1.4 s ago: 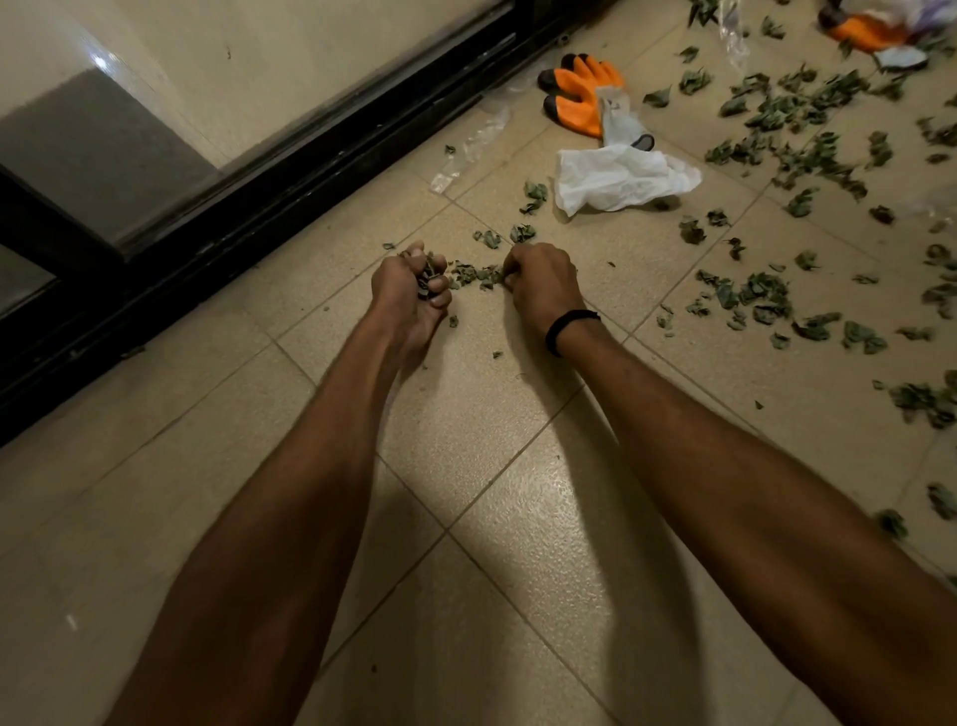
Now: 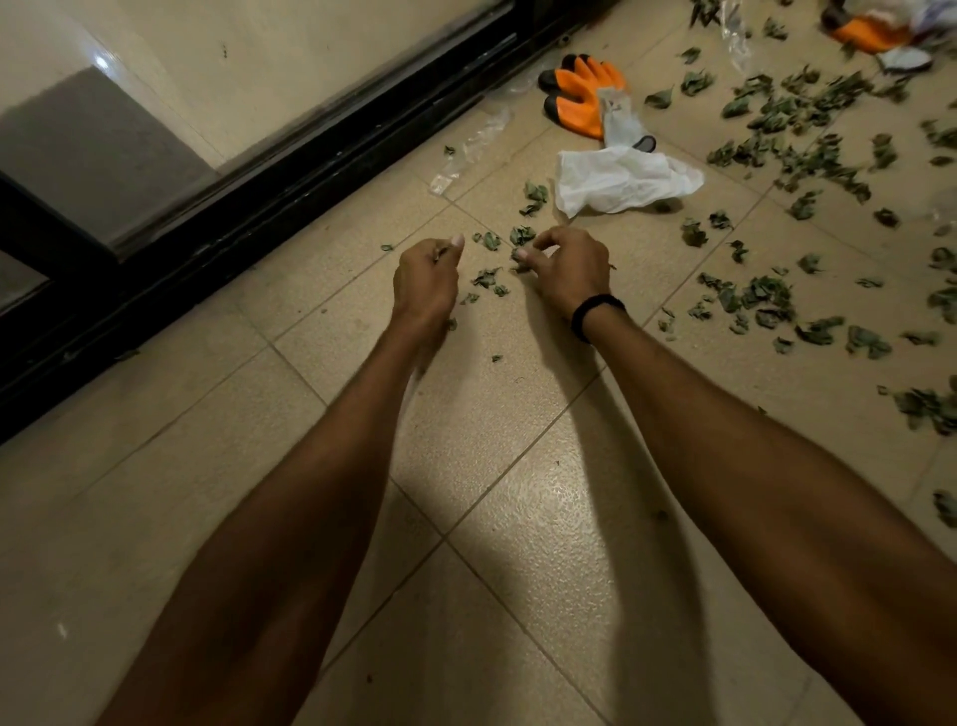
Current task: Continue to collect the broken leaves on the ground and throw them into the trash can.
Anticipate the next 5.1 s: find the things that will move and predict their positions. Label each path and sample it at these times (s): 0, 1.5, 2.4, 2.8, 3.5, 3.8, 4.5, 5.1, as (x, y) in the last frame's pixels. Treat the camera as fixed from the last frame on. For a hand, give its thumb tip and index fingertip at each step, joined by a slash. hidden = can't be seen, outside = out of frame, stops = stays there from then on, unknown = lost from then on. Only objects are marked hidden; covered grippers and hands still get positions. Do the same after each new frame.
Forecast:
handful of broken leaves: (440, 254) hidden hidden hidden (380, 286) (353, 328) hidden hidden
handful of broken leaves: (522, 265) (552, 261) (529, 259) (530, 254) hidden hidden hidden hidden
left hand: (455, 242)/(463, 261) (421, 246)/(434, 258) (387, 243)/(392, 274) (461, 288)/(434, 268) (370, 277)/(387, 278) (349, 313)/(362, 306) (327, 301)/(342, 333) (420, 374)/(414, 370)
right hand: (521, 250)/(535, 253) (547, 243)/(535, 235) (529, 229)/(524, 245) (502, 250)/(510, 268) (507, 263)/(499, 270) (451, 315)/(454, 308) (481, 289)/(480, 295) (501, 363)/(496, 365)

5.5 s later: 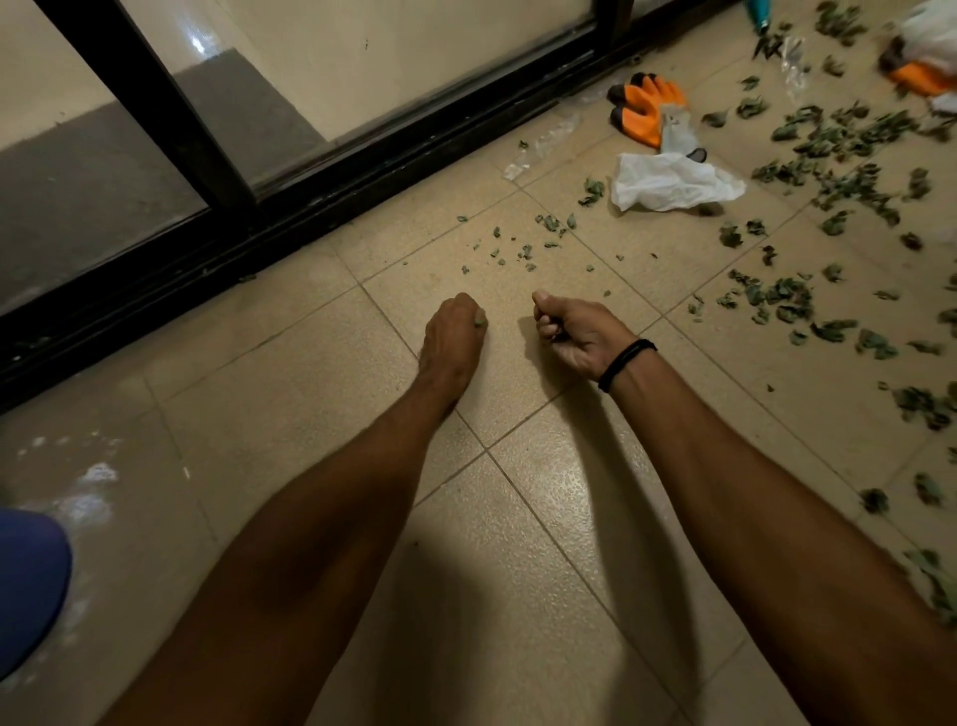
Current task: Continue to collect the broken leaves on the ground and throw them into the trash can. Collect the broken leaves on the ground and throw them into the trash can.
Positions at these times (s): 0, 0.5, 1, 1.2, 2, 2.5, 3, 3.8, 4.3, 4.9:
handful of broken leaves: hidden (360, 292) outside outside hidden hidden hidden hidden hidden hidden
handful of broken leaves: (559, 329) (485, 287) (5, 319) outside hidden hidden hidden hidden hidden hidden
left hand: (469, 318)/(476, 326) (366, 261)/(358, 265) outside outside outside outside (432, 444)/(414, 425) (424, 478)/(417, 451) (376, 394)/(383, 398) (391, 395)/(393, 383)
right hand: (535, 300)/(535, 301) (459, 268)/(464, 265) outside outside outside (159, 250)/(133, 257) (474, 389)/(479, 387) (455, 423)/(465, 428) (441, 372)/(443, 373) (427, 348)/(421, 351)

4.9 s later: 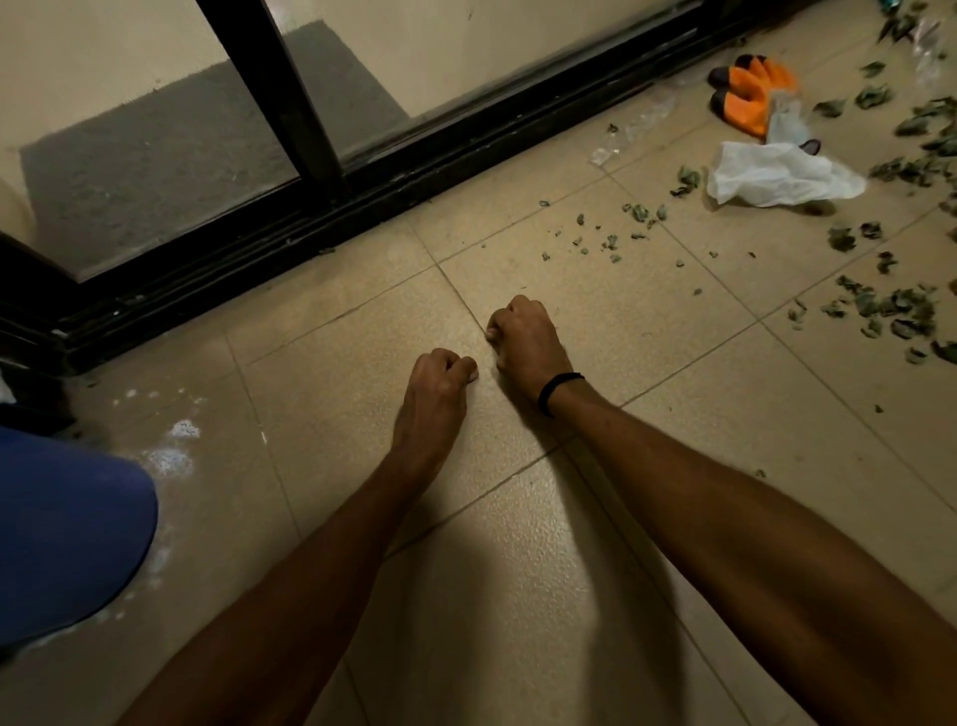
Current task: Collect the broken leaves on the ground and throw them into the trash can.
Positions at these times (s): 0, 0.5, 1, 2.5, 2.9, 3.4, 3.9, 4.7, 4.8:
small bunch of leaf scraps: (639, 216) (639, 216) (639, 216) (639, 216) (614, 232) (674, 175) (674, 175) (674, 175) (701, 180)
left hand: (464, 379)/(466, 368) (468, 275)/(480, 277) (480, 252)/(489, 256) (570, 245)/(579, 203) (582, 257)/(589, 228) (578, 244)/(581, 227) (581, 257)/(584, 233) (579, 248)/(598, 221) (585, 248)/(601, 225)
right hand: (502, 335)/(495, 337) (565, 252)/(557, 240) (518, 282)/(512, 289) (648, 228)/(642, 193) (605, 259)/(602, 246) (621, 227)/(614, 220) (626, 247)/(618, 250) (665, 271)/(671, 257) (642, 268)/(646, 253)

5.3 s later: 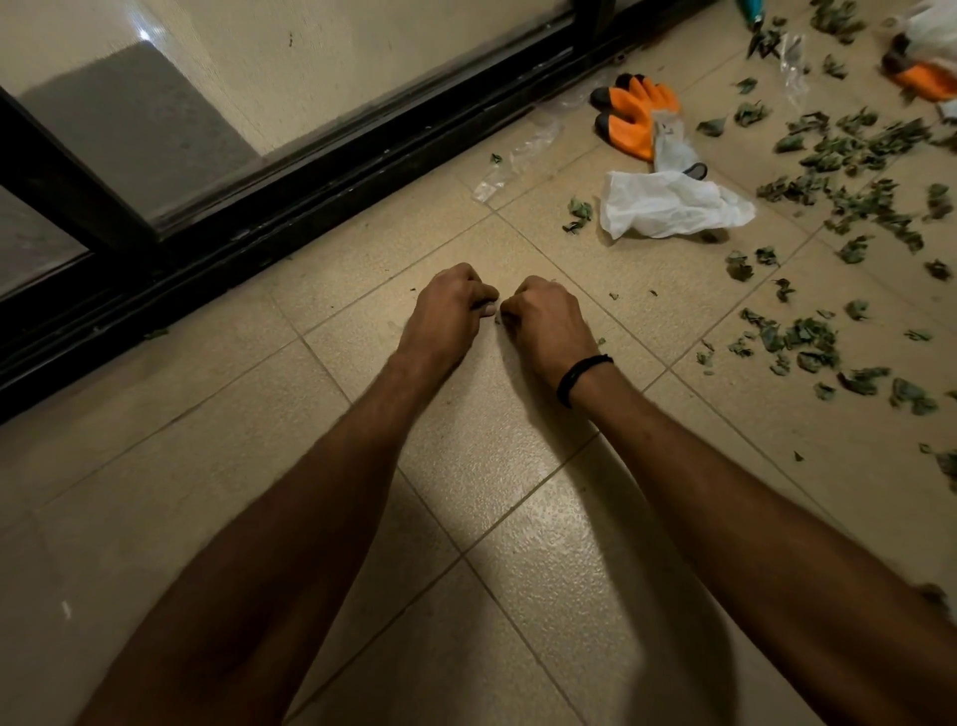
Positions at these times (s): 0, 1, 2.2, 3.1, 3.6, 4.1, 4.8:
left hand: (488, 304)/(495, 294) (133, 263)/(149, 262) unknown
right hand: (516, 306)/(510, 315) (276, 301)/(272, 296) outside (602, 280)/(611, 266) (615, 340)/(611, 351) (584, 347)/(579, 350) (619, 304)/(612, 301)

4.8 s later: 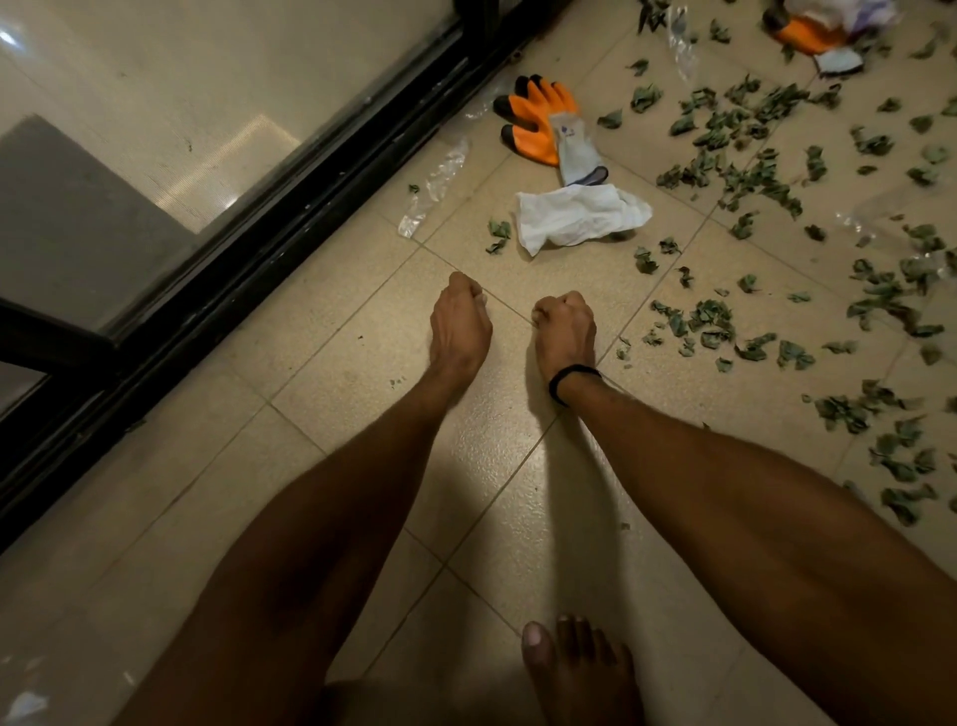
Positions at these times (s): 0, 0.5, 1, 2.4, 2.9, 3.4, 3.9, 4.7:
small clump of green leaves: (498, 235) (498, 235) (499, 257) (396, 262) (376, 287) (370, 323) (390, 323) (344, 356)
tiny green leaf piece: (413, 189) (413, 189) (413, 189) (420, 168) hidden hidden hidden hidden
left hand: (475, 294)/(480, 291) (505, 260)/(495, 202) (496, 260)/(495, 258) (393, 266)/(397, 265) (379, 294)/(387, 293) (376, 329)/(379, 324) (390, 330)/(395, 326) (343, 363)/(346, 357)
right hand: (544, 319)/(539, 315) (552, 313)/(537, 306) (537, 298)/(527, 293) (435, 176)/(426, 170) (491, 248)/(483, 249) (501, 293)/(490, 297) (559, 302)/(548, 302) (470, 346)/(457, 364)

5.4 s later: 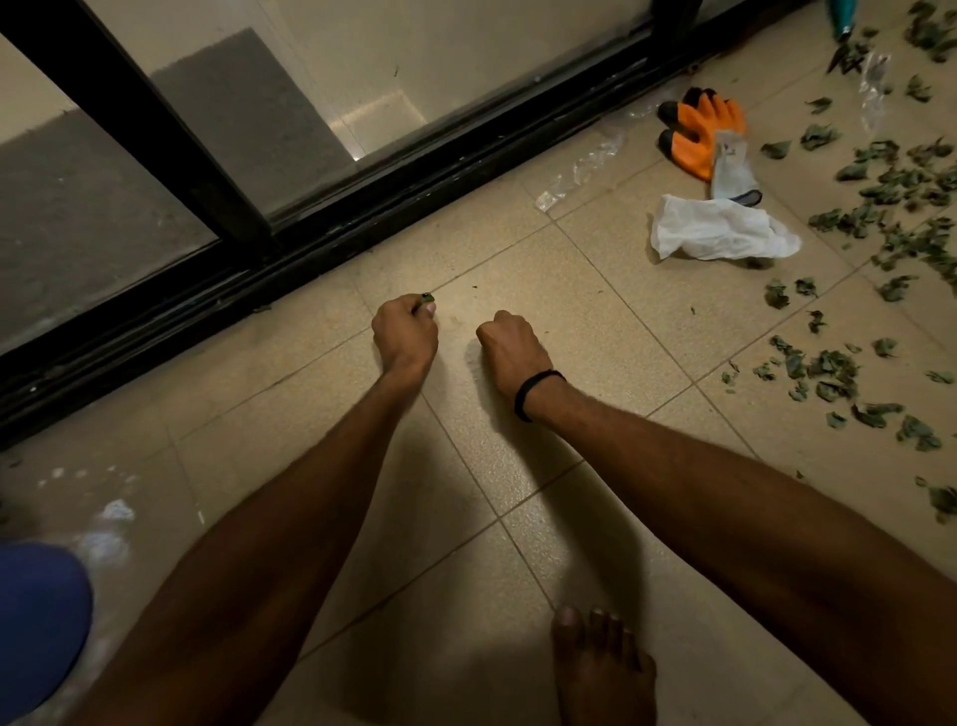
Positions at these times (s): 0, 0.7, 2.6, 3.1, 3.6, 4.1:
left hand: (424, 304)/(430, 303) (296, 282)/(299, 284) outside (149, 427)/(138, 426) (22, 456)/(5, 470) (26, 450)/(49, 452)
right hand: (504, 328)/(492, 341) (329, 297)/(326, 282) (244, 328)/(272, 314) (251, 308)/(270, 306) (229, 327)/(245, 326) (198, 351)/(199, 344)

